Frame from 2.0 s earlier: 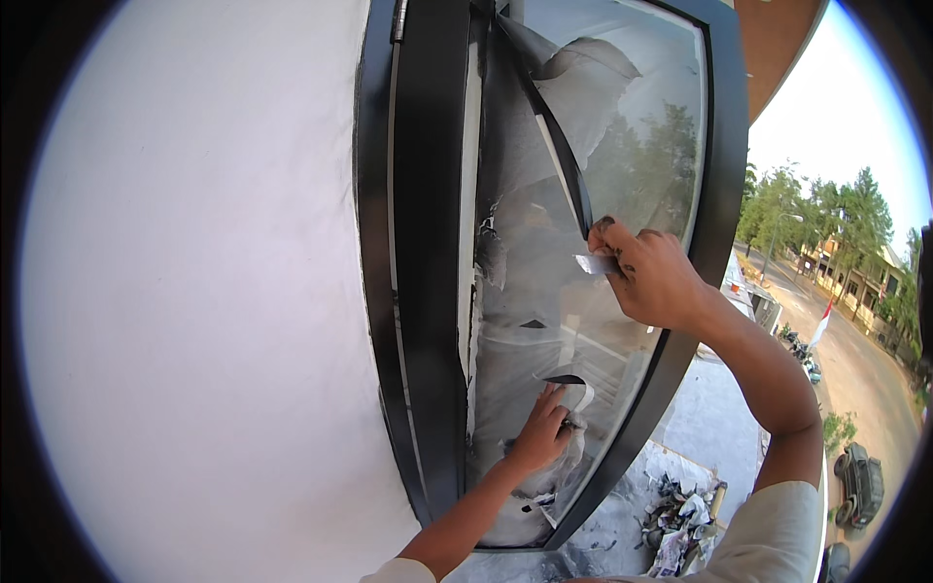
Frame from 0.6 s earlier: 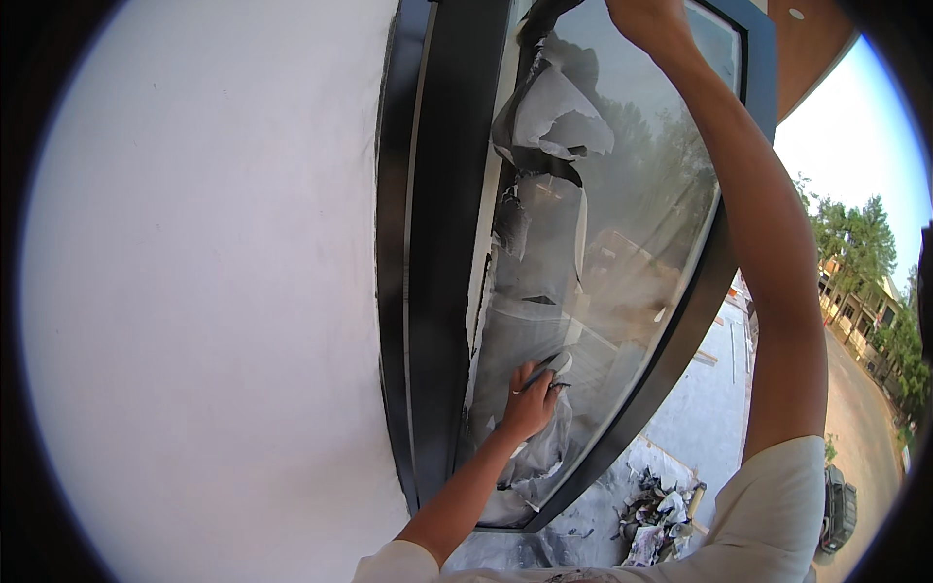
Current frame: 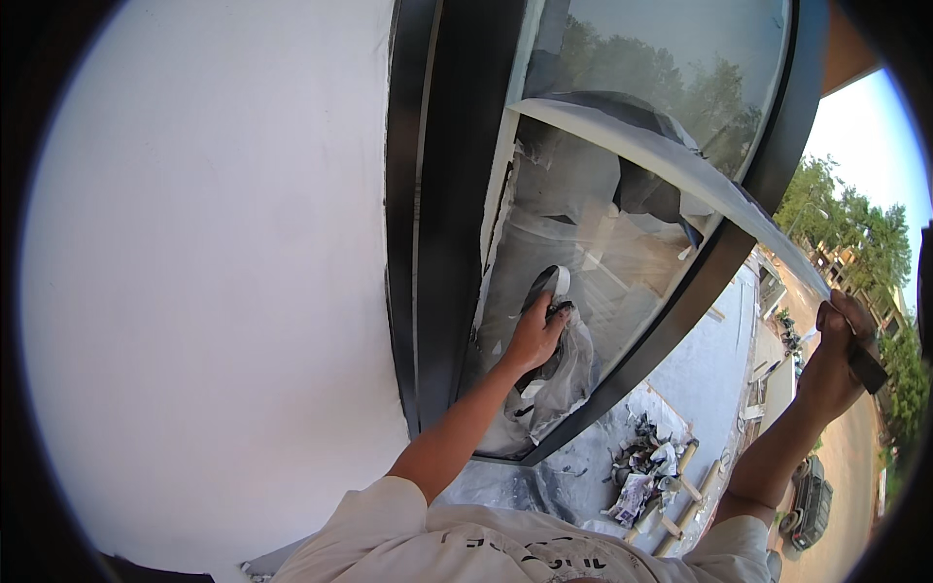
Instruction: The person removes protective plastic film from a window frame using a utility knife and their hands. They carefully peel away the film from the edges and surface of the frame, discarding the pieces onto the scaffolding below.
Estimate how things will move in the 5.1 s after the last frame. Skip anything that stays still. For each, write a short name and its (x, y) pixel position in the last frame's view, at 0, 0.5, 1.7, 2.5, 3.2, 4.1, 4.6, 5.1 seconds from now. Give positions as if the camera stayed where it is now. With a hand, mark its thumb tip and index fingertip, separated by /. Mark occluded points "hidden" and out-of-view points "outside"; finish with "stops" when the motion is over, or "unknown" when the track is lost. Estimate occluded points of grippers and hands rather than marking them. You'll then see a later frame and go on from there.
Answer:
utility knife blade: (866, 367) (643, 477) (485, 249) hidden hidden (494, 225) (486, 221) (488, 316)
large taped plastic film sheet: (598, 204) (569, 367) (532, 350) (529, 344) (535, 363) (528, 365) (532, 397) (496, 306)
left hand: (565, 310)/(560, 299) (515, 308)/(534, 304) (537, 345)/(530, 336) (536, 350)/(529, 338) (531, 356)/(524, 342) (533, 355)/(528, 338) (532, 358)/(530, 338) (533, 366)/(528, 343)
right hand: (829, 311)/(837, 298) (627, 470)/(624, 468) (476, 266)/(465, 276) (463, 256)/(467, 266) (485, 296)/(488, 287) (495, 238)/(500, 242) (477, 233)/(487, 224) (484, 334)/(493, 327)

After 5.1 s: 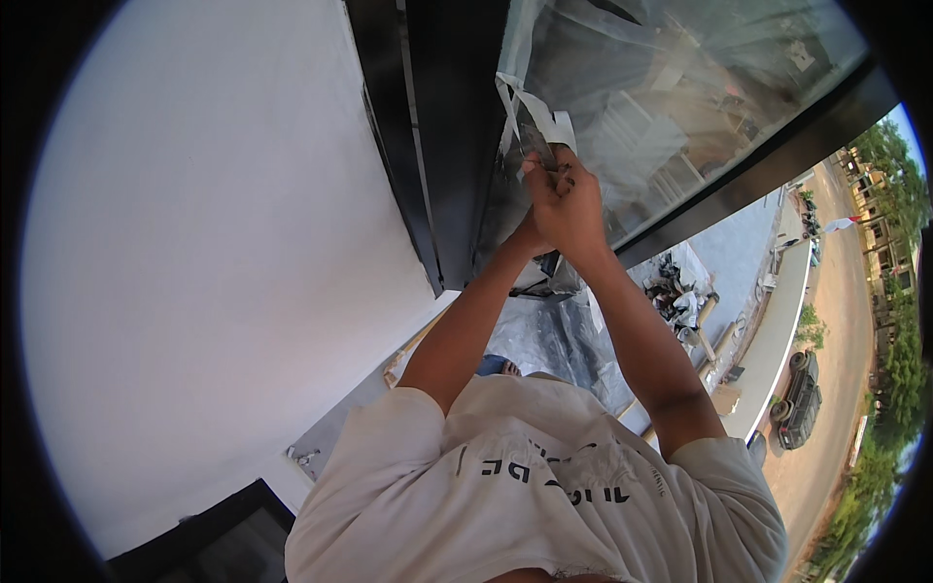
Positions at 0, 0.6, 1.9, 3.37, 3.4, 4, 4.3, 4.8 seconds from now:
utility knife blade: (534, 143) (548, 119) (515, 250) (523, 243) (519, 240) (499, 177) (571, 228) (518, 194)
large taped plastic film sheet: (542, 128) (552, 238) (568, 263) (568, 255) (567, 251) (570, 256) (564, 270) (556, 253)
left hand: (589, 210)/(581, 179) (551, 221)/(551, 193) (522, 305)/(532, 299) (521, 259)/(521, 254) (521, 260)/(521, 254) (499, 283)/(501, 271) (496, 278)/(500, 274) (486, 277)/(499, 279)
right hand: (528, 167)/(540, 157) (529, 130)/(543, 133) (508, 262)/(517, 263) (523, 253)/(520, 249) (519, 250)/(516, 246) (497, 185)/(503, 187) (549, 228)/(561, 225) (503, 200)/(517, 195)

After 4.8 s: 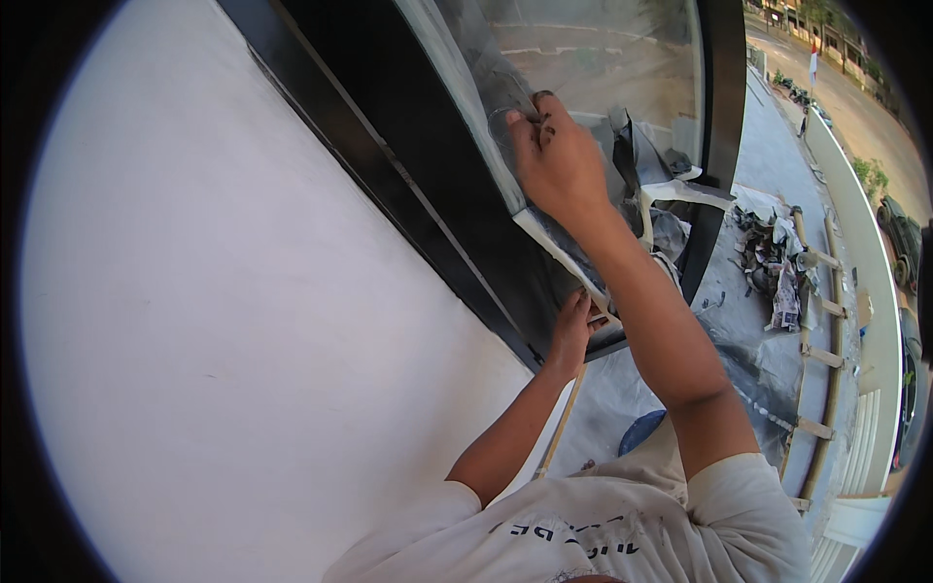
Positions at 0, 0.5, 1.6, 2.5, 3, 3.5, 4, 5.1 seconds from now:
utility knife blade: (528, 105) (422, 21) hidden (710, 370) (713, 212) (689, 329) (652, 436) hidden
large taped plastic film sheet: (641, 204) (648, 190) (651, 224) (680, 293) (644, 283) (651, 365) (649, 383) (668, 388)
left hand: (582, 291)/(600, 287) (602, 301)/(618, 303) (633, 324)/(636, 320) (625, 320)/(627, 316) (628, 407)/(628, 405) (631, 371)/(652, 374) (639, 452)/(639, 436) (667, 427)/(683, 402)
right hand: (514, 120)/(531, 115) (435, 53)/(458, 45) (593, 270)/(603, 263) (705, 379)/(712, 378) (686, 226)/(712, 201) (679, 332)/(678, 340) (646, 443)/(656, 450) (671, 432)/(673, 439)

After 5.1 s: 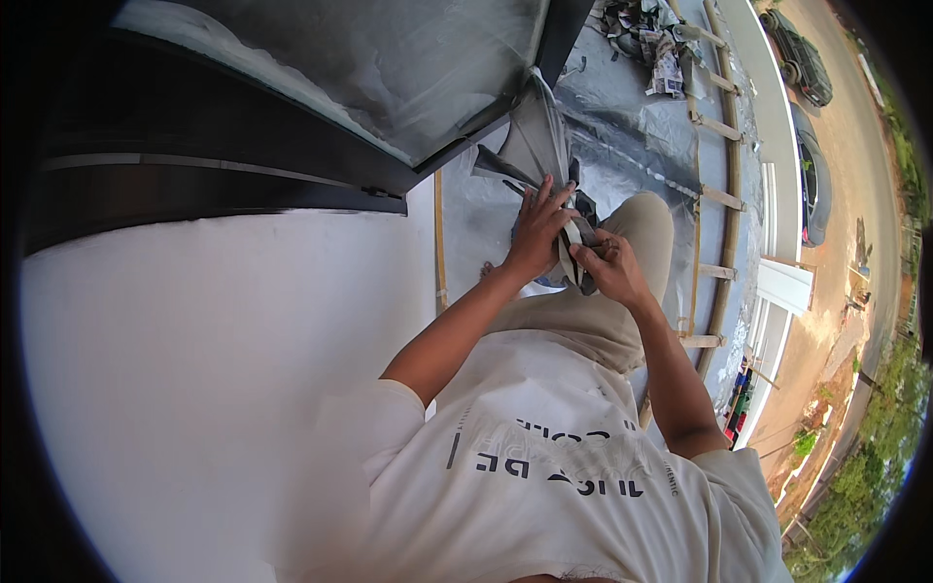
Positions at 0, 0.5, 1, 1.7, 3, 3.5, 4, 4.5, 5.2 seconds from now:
utility knife blade: hidden hidden hidden hidden hidden (657, 236) (631, 222) (583, 169) (514, 108)
large taped plastic film sheet: (551, 189) (485, 212) (462, 213) (503, 225) (556, 223) (605, 239) (619, 257) (707, 72) hidden
left hand: (564, 235)/(578, 203) (448, 183)/(449, 172) (409, 180)/(412, 171) (488, 212)/(496, 203) (503, 204)/(543, 183) (603, 290)/(582, 228) (576, 263)/(561, 267) (496, 199)/(486, 196) (471, 124)/(463, 123)
right hand: (575, 250)/(579, 254) (525, 105)/(522, 118) (517, 128)/(514, 140) (507, 236)/(499, 229) (594, 231)/(578, 210) (636, 239)/(636, 233) (630, 227)/(624, 239) (684, 65)/(678, 71) (512, 115)/(505, 120)

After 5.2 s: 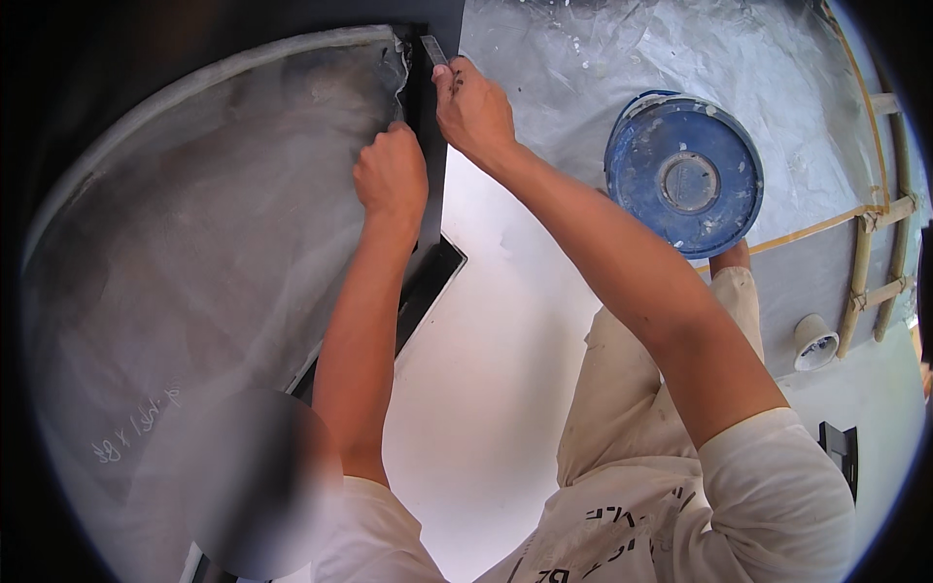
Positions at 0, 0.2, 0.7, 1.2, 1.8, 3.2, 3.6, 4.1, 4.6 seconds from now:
utility knife blade: (436, 52) (427, 48) (406, 57) (407, 129) (420, 245) (397, 29) (408, 26) (403, 32) (397, 38)
narrow strip of tape and film: (397, 87) (392, 86) (380, 88) (385, 104) (389, 146) (377, 70) stops
left hand: (406, 138)/(398, 145) (394, 144)/(394, 149) (382, 141)/(384, 143) (379, 116)/(375, 114) (387, 114)/(386, 114) (388, 101)/(378, 88) (388, 101)/(378, 101) (390, 99)/(380, 86) (392, 105)/(383, 91)
right hand: (442, 70)/(448, 80) (432, 66)/(439, 75) (414, 72)/(419, 77) (412, 149)/(422, 156) (427, 259)/(434, 263) (436, 43)/(418, 30) (433, 36)/(436, 31) (434, 50)/(433, 38) (420, 59)/(433, 62)

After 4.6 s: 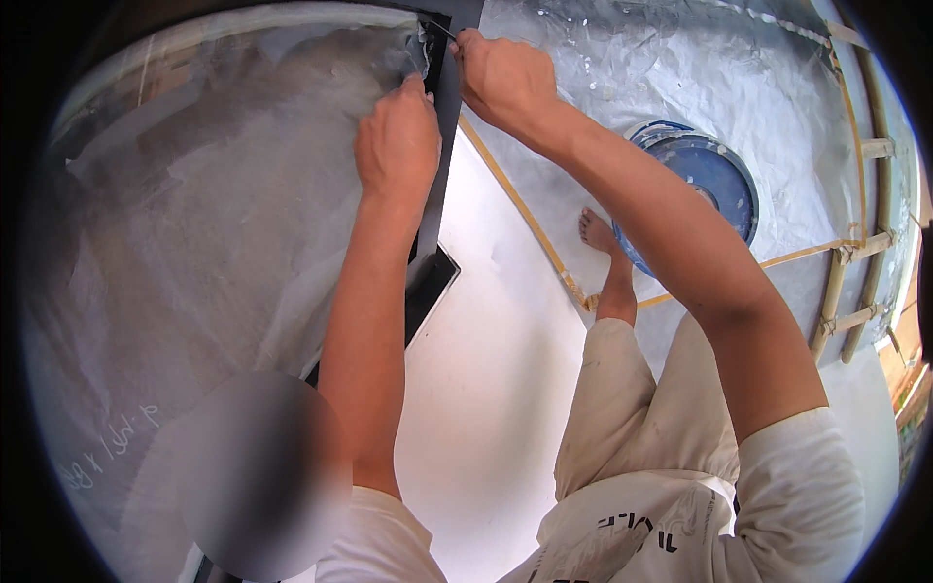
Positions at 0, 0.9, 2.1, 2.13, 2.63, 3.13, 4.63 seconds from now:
utility knife blade: (443, 29) (437, 25) (429, 44) (428, 42) (506, 78) hidden (765, 251)
narrow strip of tape and film: (421, 55) (418, 62) (430, 70) (430, 70) (454, 80) (516, 160) (680, 221)
left hand: (428, 99)/(417, 83) (422, 99)/(419, 86) (436, 109)/(434, 98) (436, 108)/(434, 98) (437, 104)/(428, 81) (388, 272)/(365, 249) (510, 338)/(504, 322)
right hand: (465, 55)/(474, 62) (449, 47)/(436, 40) (432, 35)/(440, 29) (433, 34)/(441, 28) (486, 89)/(489, 91) (605, 147)/(596, 150) (749, 259)/(744, 261)

